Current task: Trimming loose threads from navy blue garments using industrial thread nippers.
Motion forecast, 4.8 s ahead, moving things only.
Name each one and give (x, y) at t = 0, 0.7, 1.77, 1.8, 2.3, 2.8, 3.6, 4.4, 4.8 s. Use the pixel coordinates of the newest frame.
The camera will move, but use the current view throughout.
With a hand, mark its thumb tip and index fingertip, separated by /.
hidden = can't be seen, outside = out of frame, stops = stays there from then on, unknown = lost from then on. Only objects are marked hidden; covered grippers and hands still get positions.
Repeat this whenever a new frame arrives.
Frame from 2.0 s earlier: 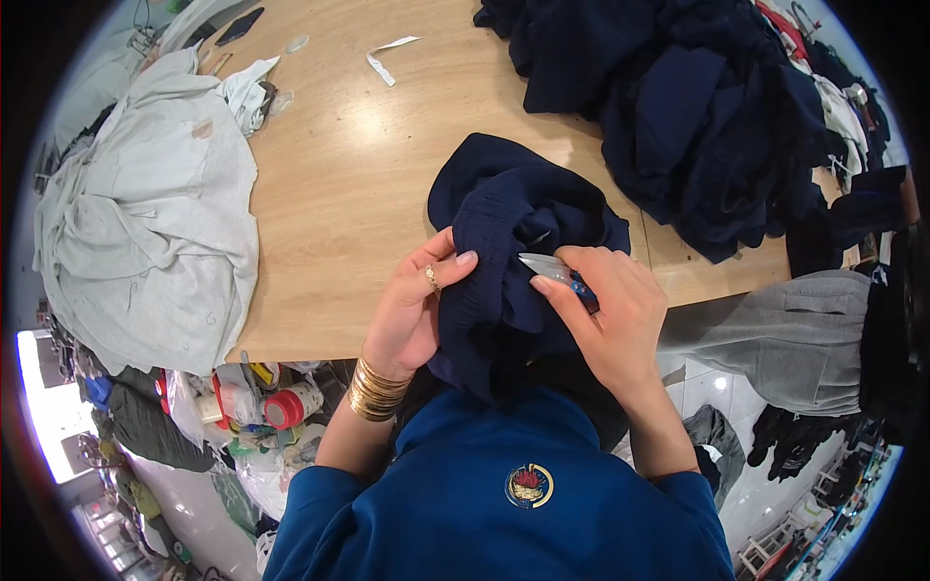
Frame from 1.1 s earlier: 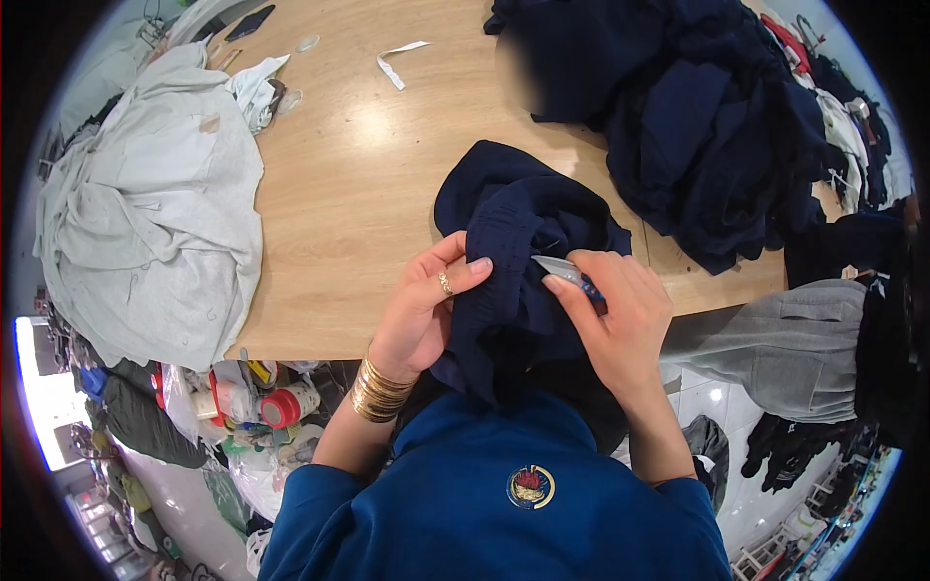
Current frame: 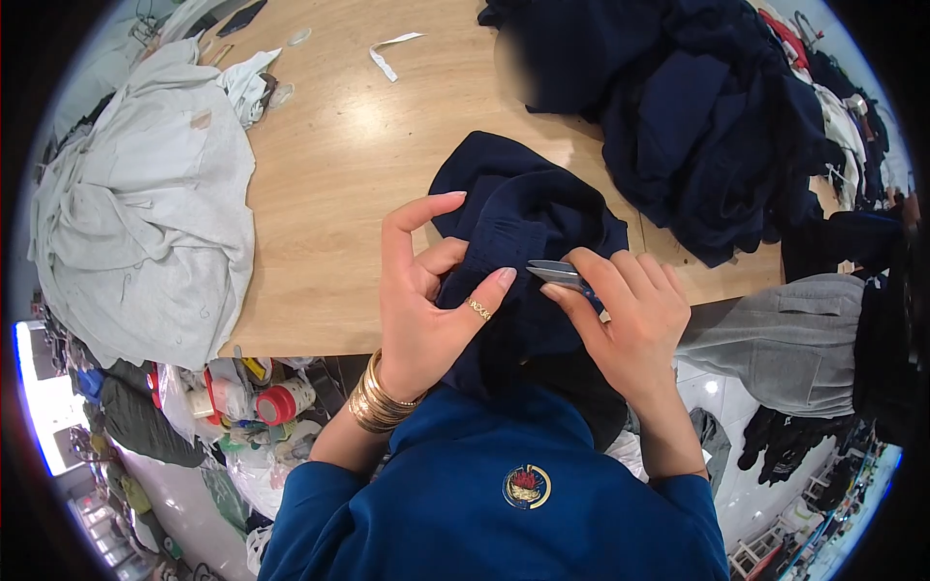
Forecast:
blue-handled thread nippers: (567, 277) (570, 279) (621, 286) (622, 286) (595, 279) (627, 268) (601, 289) (593, 289) (592, 287)
left hand: (502, 277)/(451, 201) (514, 275)/(464, 196) (511, 284)/(467, 195) (512, 285)/(467, 194) (527, 324)/(524, 258) (524, 293)/(538, 282) (525, 290)/(530, 276) stops
right hand: (559, 289)/(583, 260) (555, 290)/(581, 263) (569, 278)/(585, 251) (568, 277)/(583, 250) (551, 297)/(551, 286) (574, 290)/(578, 285) (569, 310)/(598, 274) (572, 297)/(603, 279) (573, 296)/(604, 276)

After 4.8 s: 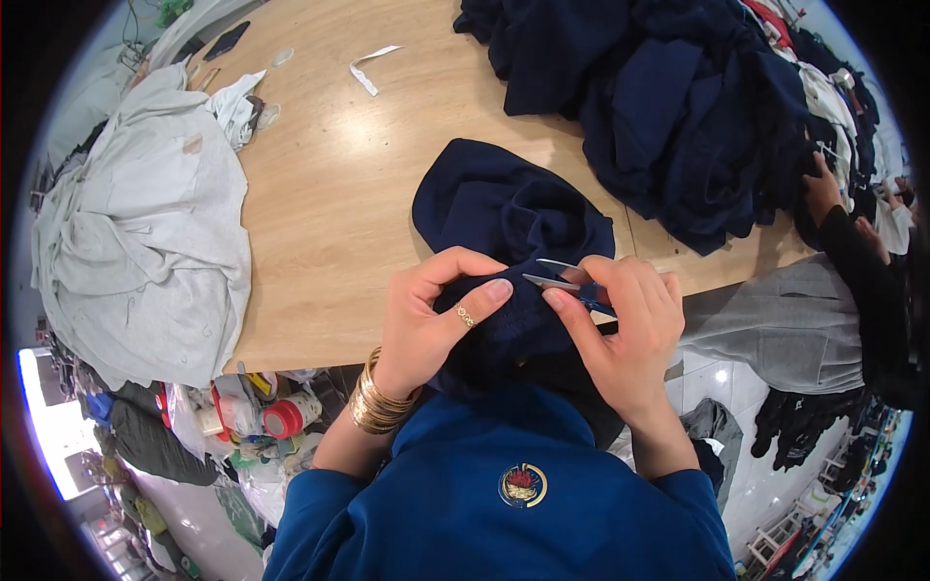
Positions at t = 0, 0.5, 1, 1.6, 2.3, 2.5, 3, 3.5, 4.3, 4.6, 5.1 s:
blue-handled thread nippers: (573, 285) (578, 275) (576, 282) (580, 287) (573, 286) (568, 286) (565, 286) (581, 300) (491, 145) (523, 46) (561, 3)
navy blue garment: (509, 254) (513, 252) (511, 252) (507, 252) (507, 254) (509, 252) (501, 254) (499, 253) (628, 337) (755, 350) (523, 10)
left hand: (505, 289)/(506, 275) (505, 288)/(506, 274) (504, 288)/(505, 271) (498, 284)/(505, 267) (504, 289)/(510, 277) (508, 289)/(511, 277) (506, 289)/(509, 276) (511, 295)/(516, 286) (267, 170)/(288, 113) unknown
right hand: (554, 295)/(584, 272) (555, 290)/(564, 277) (549, 295)/(580, 265) (552, 301)/(583, 273) (553, 301)/(589, 277) (551, 302)/(585, 275) (547, 299)/(584, 275) (541, 295)/(558, 265) (482, 185)/(503, 142) (543, 60)/(549, 43) (611, 60)/(608, 14)

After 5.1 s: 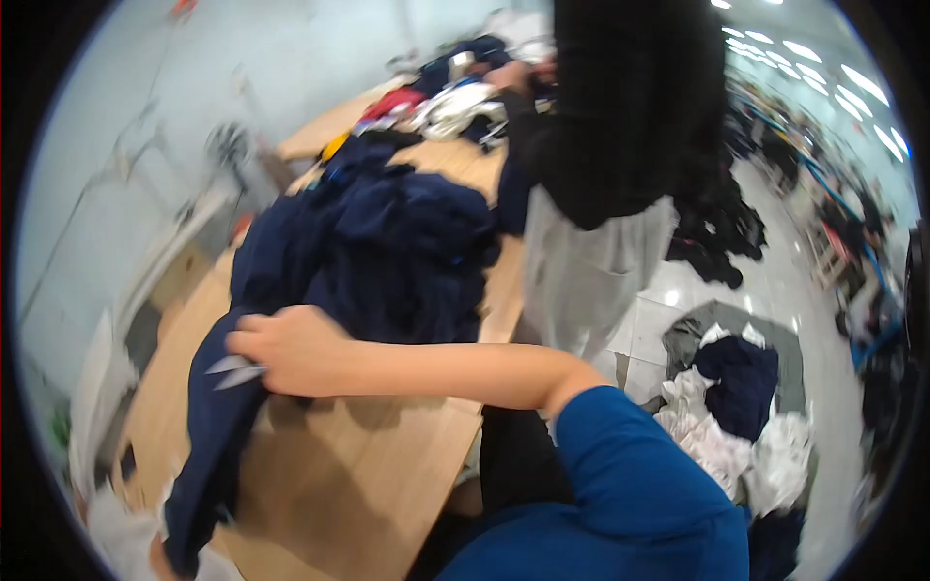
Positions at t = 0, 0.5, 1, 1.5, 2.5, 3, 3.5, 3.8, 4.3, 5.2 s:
blue-handled thread nippers: (238, 370) (444, 440) (452, 434) (464, 443) (367, 399) (401, 417) (434, 437) (452, 429) (451, 415) (396, 468)
navy blue garment: (218, 428) (298, 495) (297, 504) (296, 509) (173, 435) (162, 500) (163, 492) stops
navy blue garment: hidden hidden hidden hidden hidden hidden (279, 328) (277, 305) (273, 498) (277, 526)
left hand: (184, 544)/(160, 524) outside/(326, 571) outside/(327, 580) outside (59, 401)/(65, 392) (202, 548)/(185, 530) (275, 371)/(259, 348) (240, 286)/(236, 284) (164, 414)/(162, 406) (217, 503)/(222, 489)
right hand: (278, 368)/(255, 350) (449, 439)/(420, 429) (460, 437)/(423, 425) (467, 445)/(433, 443) (357, 414)/(355, 416) (390, 432)/(389, 432) (440, 436)/(425, 429) (453, 430)/(440, 423) (438, 418)/(427, 414) (398, 471)/(392, 465)

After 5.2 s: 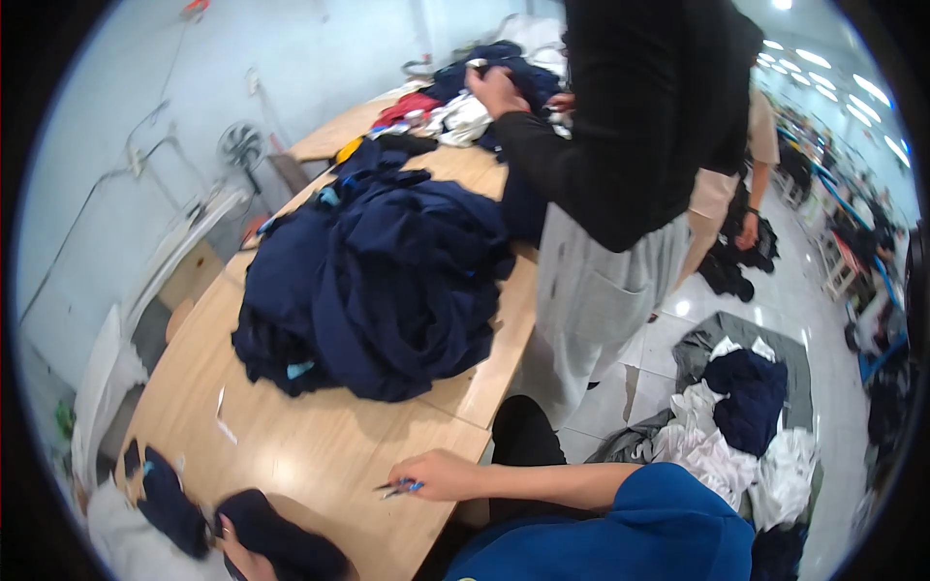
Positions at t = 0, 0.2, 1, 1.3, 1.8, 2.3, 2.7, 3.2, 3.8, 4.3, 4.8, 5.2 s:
blue-handled thread nippers: (403, 487) (415, 470) (360, 455) (353, 493) (401, 430) (397, 465) (402, 400) (391, 415) (403, 429) (382, 486) (378, 468) (384, 480)
navy blue garment: (283, 540) (260, 505) (346, 517) (336, 525) (346, 530) (352, 540) (355, 511) (375, 506) (352, 516) stops
left hand: (223, 518)/(228, 504) (191, 530)/(186, 514) (371, 544)/(323, 512) (363, 519)/(333, 504) (293, 549)/(302, 538) outside/(283, 565) (280, 561)/(287, 549) (311, 540)/(304, 532) (365, 510)/(364, 509) (379, 516)/(371, 510) (358, 505)/(358, 495) (366, 505)/(359, 499)
right hand: (405, 489)/(398, 484) (411, 478)/(398, 465) (354, 468)/(367, 459) (351, 504)/(354, 486) (391, 453)/(393, 451) (402, 475)/(386, 464) (394, 431)/(390, 413) (392, 439)/(392, 440) (390, 440)/(393, 434) (372, 489)/(359, 485) stops

